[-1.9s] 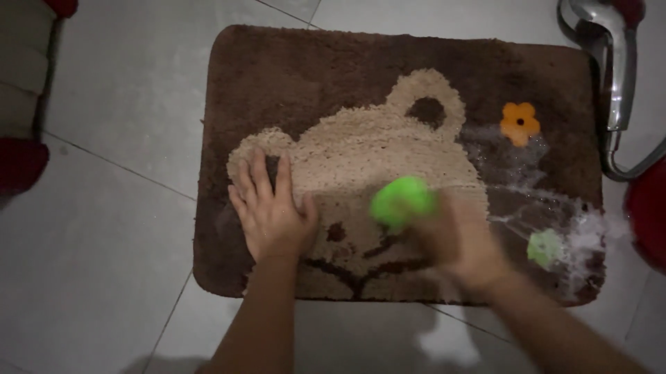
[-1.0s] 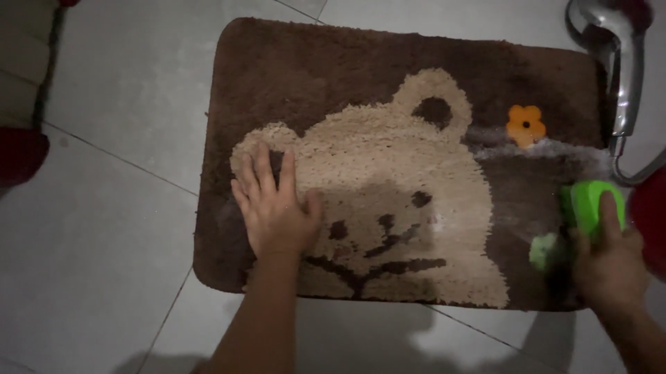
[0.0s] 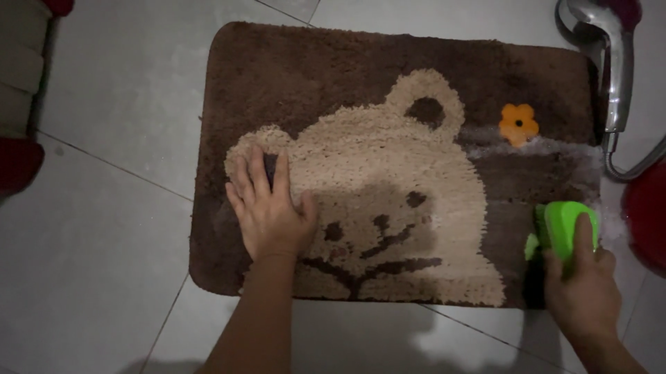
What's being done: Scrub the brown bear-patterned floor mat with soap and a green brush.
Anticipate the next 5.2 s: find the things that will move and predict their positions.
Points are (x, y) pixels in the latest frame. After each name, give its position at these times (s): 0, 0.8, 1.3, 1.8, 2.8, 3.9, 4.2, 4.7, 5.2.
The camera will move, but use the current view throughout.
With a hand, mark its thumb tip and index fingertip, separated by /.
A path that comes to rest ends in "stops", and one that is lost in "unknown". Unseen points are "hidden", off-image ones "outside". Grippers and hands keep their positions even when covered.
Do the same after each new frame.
green scrub brush: (568, 231) (420, 239) (568, 239) (466, 250) (539, 225) (303, 208) (346, 155) (443, 137) (488, 135)
left hand: (307, 192)/(281, 153) (303, 193)/(279, 152) (302, 189)/(279, 149) (299, 192)/(276, 149) (290, 185)/(278, 150) (241, 215)/(226, 192) (255, 216)/(221, 193) (289, 217)/(233, 182) (256, 205)/(240, 180)
right hand: (549, 255)/(588, 217) (419, 265)/(443, 229) (544, 256)/(580, 218) (459, 285)/(452, 264) (517, 249)/(546, 220) (331, 231)/(290, 209) (339, 158)/(345, 173) (444, 170)/(451, 153) (480, 168)/(491, 128)

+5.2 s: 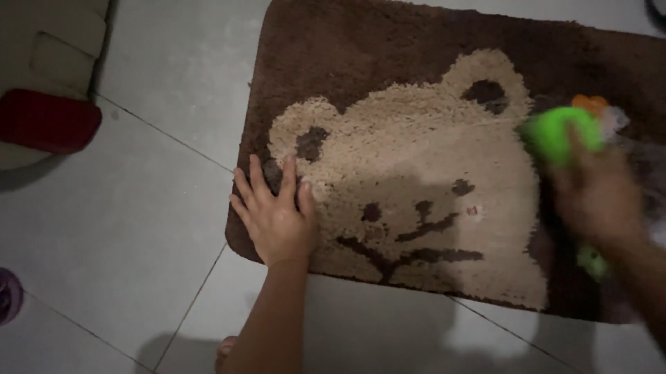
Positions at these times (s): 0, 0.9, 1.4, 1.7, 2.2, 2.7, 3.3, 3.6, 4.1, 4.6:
green scrub brush: (564, 135) (577, 185) (408, 242) (532, 218) (379, 259) (553, 265) (425, 252) (593, 269) (366, 245) (559, 194)
left hand: (305, 183)/(293, 157) (302, 185)/(293, 157) (305, 194)/(294, 159) (313, 187)/(294, 157) (325, 189)/(291, 158) (322, 189)/(290, 158) (320, 189)/(289, 157) (321, 188)/(289, 155) (299, 185)/(289, 158) (310, 185)/(292, 154)
right hand: (548, 170)/(569, 127) (548, 215)/(574, 171) (408, 242)/(438, 236) (515, 255)/(511, 210) (405, 288)/(374, 258) (533, 296)/(563, 247) (431, 283)/(416, 239) (563, 296)/(595, 247) (380, 264)/(354, 239) (541, 226)/(561, 175)

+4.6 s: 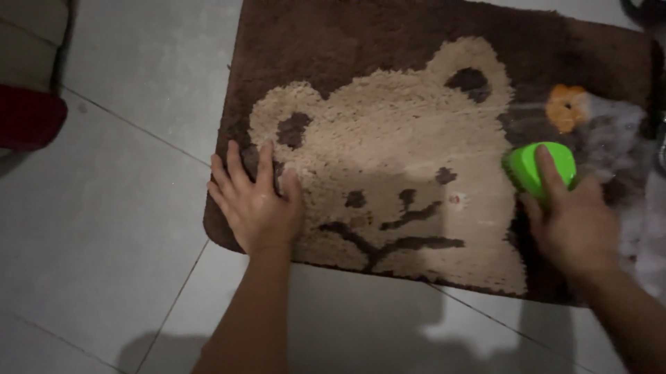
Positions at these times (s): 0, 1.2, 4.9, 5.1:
green scrub brush: (542, 170) (377, 171) hidden (498, 106)
left hand: (289, 172)/(269, 140) (301, 176)/(260, 141) (295, 179)/(259, 144) (294, 179)/(259, 144)
right hand: (525, 203)/(544, 151) (404, 196)/(373, 163) unknown

